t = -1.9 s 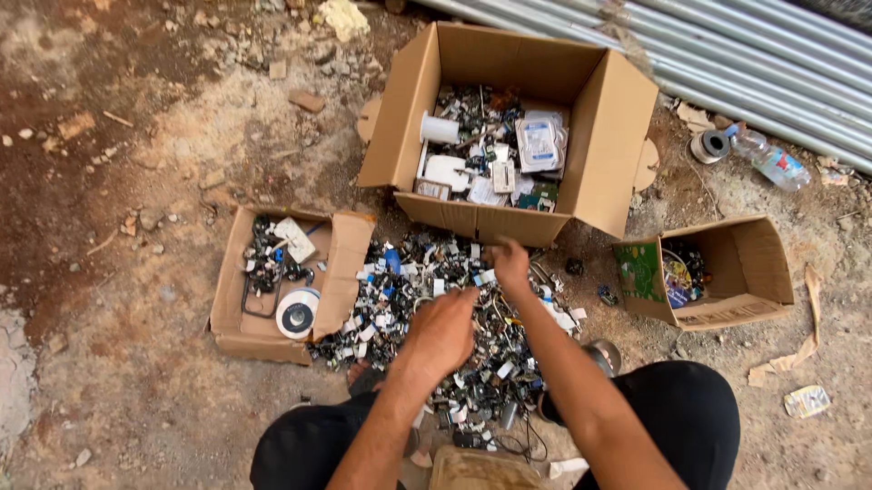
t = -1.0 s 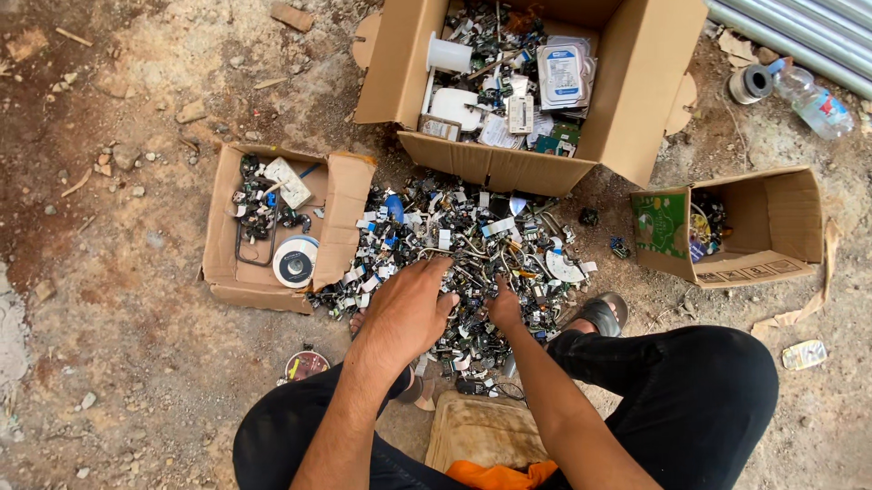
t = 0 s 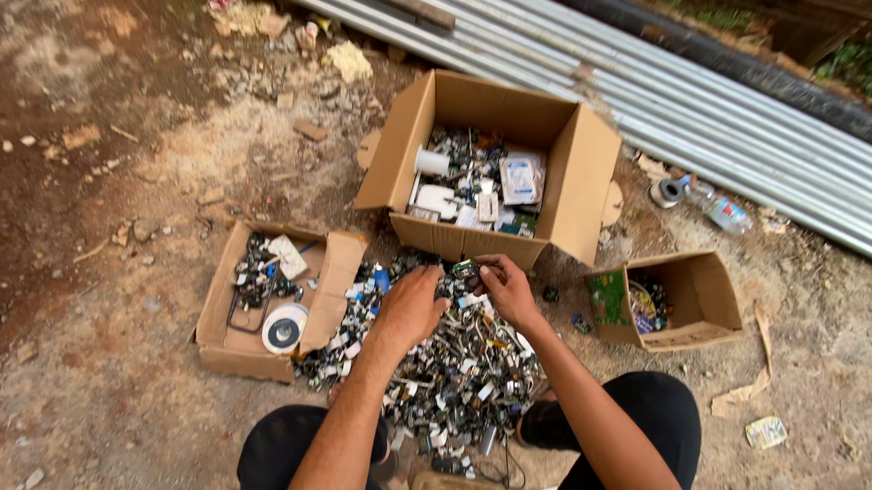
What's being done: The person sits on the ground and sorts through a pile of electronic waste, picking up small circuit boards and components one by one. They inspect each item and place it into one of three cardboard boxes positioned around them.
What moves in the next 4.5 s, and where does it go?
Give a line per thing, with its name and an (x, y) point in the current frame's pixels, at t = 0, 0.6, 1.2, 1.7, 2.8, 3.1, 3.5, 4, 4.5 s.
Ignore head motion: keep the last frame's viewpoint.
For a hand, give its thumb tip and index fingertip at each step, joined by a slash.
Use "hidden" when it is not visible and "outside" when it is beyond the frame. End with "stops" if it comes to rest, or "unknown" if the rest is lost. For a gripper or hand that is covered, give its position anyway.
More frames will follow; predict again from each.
small green circuit board with black connectors: (466, 269) (488, 240) (488, 241) (488, 241) (492, 253) (500, 258) (495, 249) (492, 254) (500, 261)
left hand: (446, 301)/(441, 272) (480, 251)/(473, 232) (484, 254)/(473, 235) (484, 249)/(475, 234) (491, 257)/(480, 251) (496, 264)/(488, 263) (487, 253)/(482, 244) (482, 256)/(485, 237) (489, 274)/(495, 267)
right hand: (485, 269)/(477, 261) (505, 254)/(504, 227) (502, 259)/(505, 234) (502, 259)/(505, 239) (511, 253)/(499, 258) (519, 246)/(501, 258) (507, 255)/(503, 265) (489, 273)/(488, 270) (509, 262)/(502, 239)

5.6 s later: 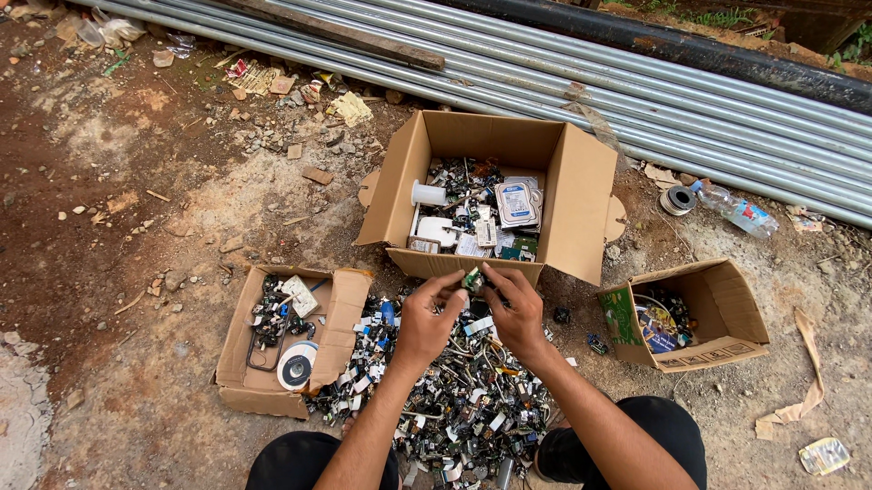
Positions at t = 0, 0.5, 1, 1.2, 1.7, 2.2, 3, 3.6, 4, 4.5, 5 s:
small circuit board with white ribbon cable: hidden hidden hidden hidden hidden hidden hidden (383, 365) (410, 343) (469, 294) (470, 269)
left hand: (462, 294)/(463, 275) (487, 309)/(479, 286) (444, 288)/(451, 273) (444, 294)/(444, 274) (476, 372)/(494, 347) (462, 367)/(462, 344) (491, 438)/(493, 428) (471, 436)/(466, 384) (415, 344)/(421, 329) (446, 305)/(449, 291) (455, 281)/(452, 274)
right hand: (488, 286)/(488, 263) (488, 296)/(473, 274) (477, 293)/(474, 277) (478, 292)/(477, 277) (383, 355)/(383, 358) (296, 349)/(304, 335) (398, 393)/(396, 395) (377, 376)/(384, 353) (452, 355)/(455, 343) (485, 301)/(487, 287) (483, 289)/(490, 259)

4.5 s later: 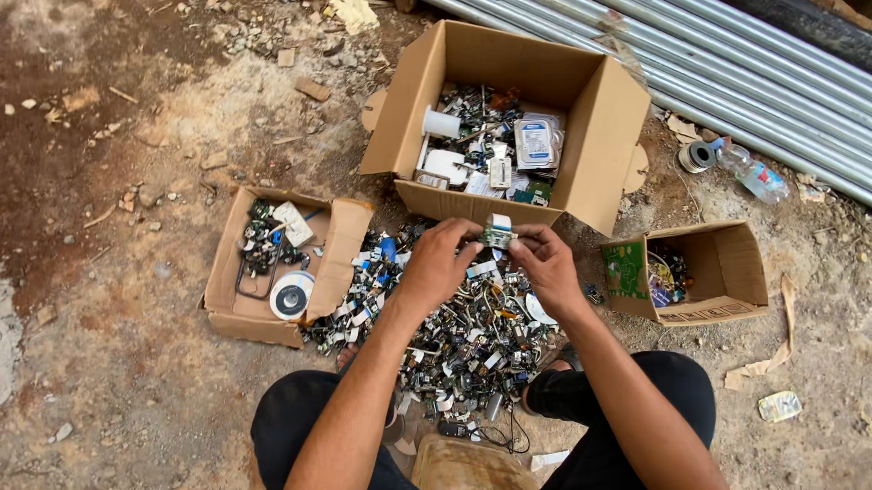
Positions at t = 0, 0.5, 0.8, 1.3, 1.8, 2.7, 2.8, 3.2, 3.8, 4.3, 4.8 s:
small circuit board with white ribbon cable: (499, 234) (501, 207) (495, 205) (492, 205) (493, 211) (487, 211) (488, 212) (491, 212) (496, 219) (495, 218) (486, 220)
left hand: (477, 244)/(479, 228) (484, 218)/(479, 210) (475, 209)/(474, 204) (471, 211)/(469, 205) (475, 218)/(473, 212) (465, 218)/(477, 204) (468, 223)/(477, 205) (484, 233)/(475, 212) (497, 237)/(490, 213) (493, 226)/(485, 206) (470, 217)/(479, 210)
right hand: (514, 243)/(516, 228) (514, 230)/(522, 198) (500, 231)/(511, 194) (500, 226)/(507, 193) (499, 235)/(506, 202) (493, 236)/(495, 207) (491, 238)/(493, 208) (509, 228)/(509, 201) (492, 243)/(498, 211) (498, 240)/(489, 237) (496, 238)/(496, 209)

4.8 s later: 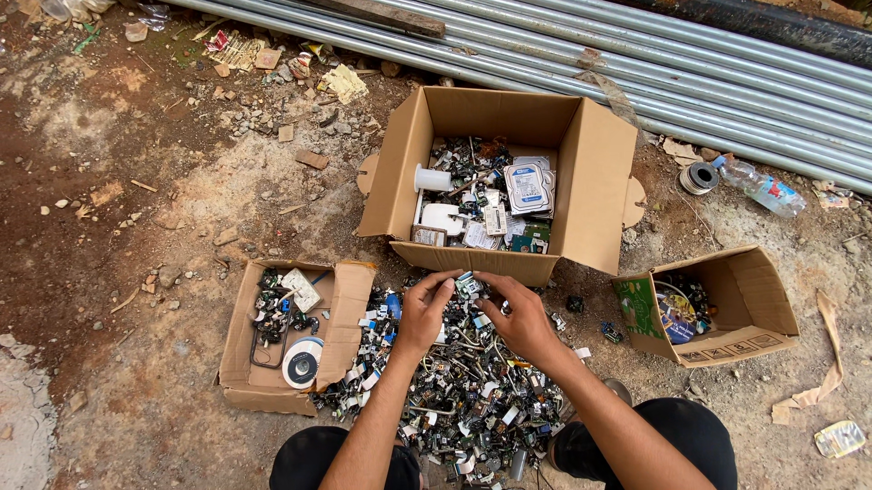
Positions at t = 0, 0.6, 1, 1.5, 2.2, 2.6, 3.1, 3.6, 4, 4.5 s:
small circuit board with white ribbon cable: (467, 284) (468, 286) (488, 280) (501, 173) hidden hidden hidden hidden hidden hidden
small dark electronic component: hidden hidden hidden hidden hidden hidden hidden (470, 335) (473, 299) (494, 295)
left hand: (451, 283)/(460, 274) (464, 292)/(464, 275) (467, 298)/(457, 291) (457, 318)/(446, 307) (348, 267)/(357, 260) (311, 259)/(325, 257) (312, 258)/(327, 255) (364, 260)/(371, 257) (453, 282)/(454, 309) (478, 287)/(478, 283)
right hand: (479, 302)/(475, 273) (483, 295)/(482, 275) (496, 284)/(502, 275) (510, 199)/(534, 182) (470, 356)/(469, 346) (467, 345)/(459, 336) (470, 341)/(463, 339) (470, 332)/(472, 331) (481, 314)/(482, 291) (509, 295)/(510, 272)

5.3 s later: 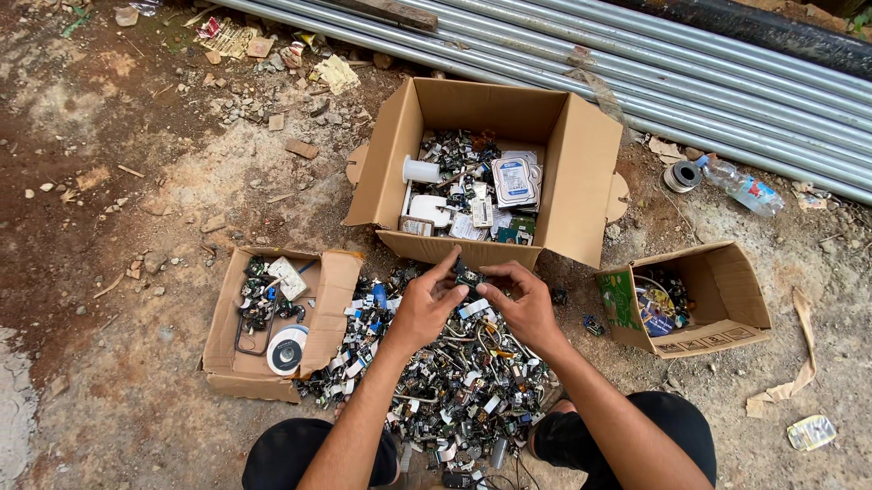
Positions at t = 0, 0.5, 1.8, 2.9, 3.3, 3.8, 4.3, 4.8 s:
small dark electronic component: (466, 276) (474, 281) (476, 271) (467, 277) (614, 252) (725, 295) hidden hidden
left hand: (462, 291)/(455, 251) (462, 275)/(460, 270) (452, 273)/(457, 267) (460, 273)/(452, 266) (472, 299)/(463, 273) (474, 296)/(463, 273) (477, 302)/(460, 273) (441, 299)/(435, 271)
right hand: (479, 287)/(483, 269) (486, 278)/(479, 270) (501, 266)/(482, 258) (473, 282)/(465, 281) (620, 254)/(605, 262) (731, 299)/(715, 310) (668, 291)/(657, 290) (470, 402)/(470, 399)

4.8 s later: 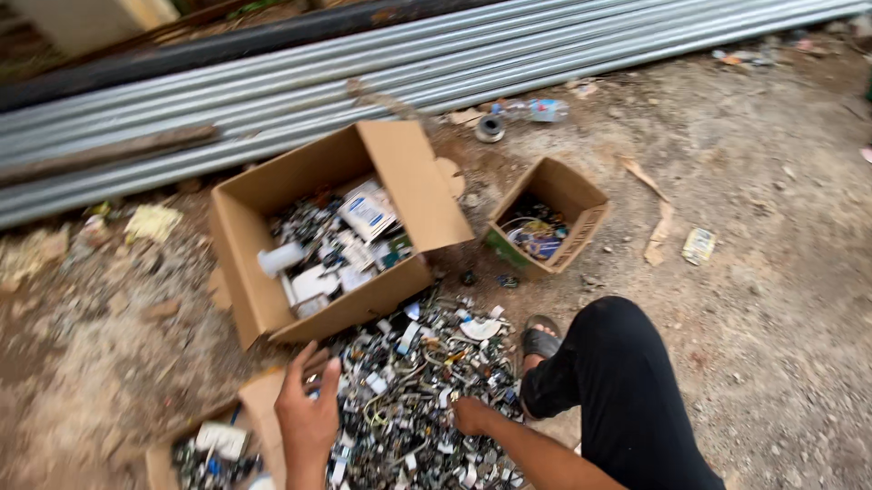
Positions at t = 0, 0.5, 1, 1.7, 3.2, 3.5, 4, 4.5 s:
dark green rectangular circuit board: hidden hidden hidden hidden (381, 364) (379, 354) (382, 340) (368, 347)
left hand: (332, 364)/(315, 344) (249, 420)/(245, 409) (277, 436)/(277, 424) (293, 433)/(291, 421) (334, 410)/(322, 388) (378, 383)/(360, 360) (380, 355)/(365, 334) (370, 360)/(351, 343)
right hand: (452, 419)/(452, 416) (428, 444)/(433, 452) (419, 355)/(403, 335) (430, 362)/(427, 351) (389, 372)/(385, 360) (392, 357)/(388, 348) (396, 345)/(385, 323) (391, 350)/(376, 328)

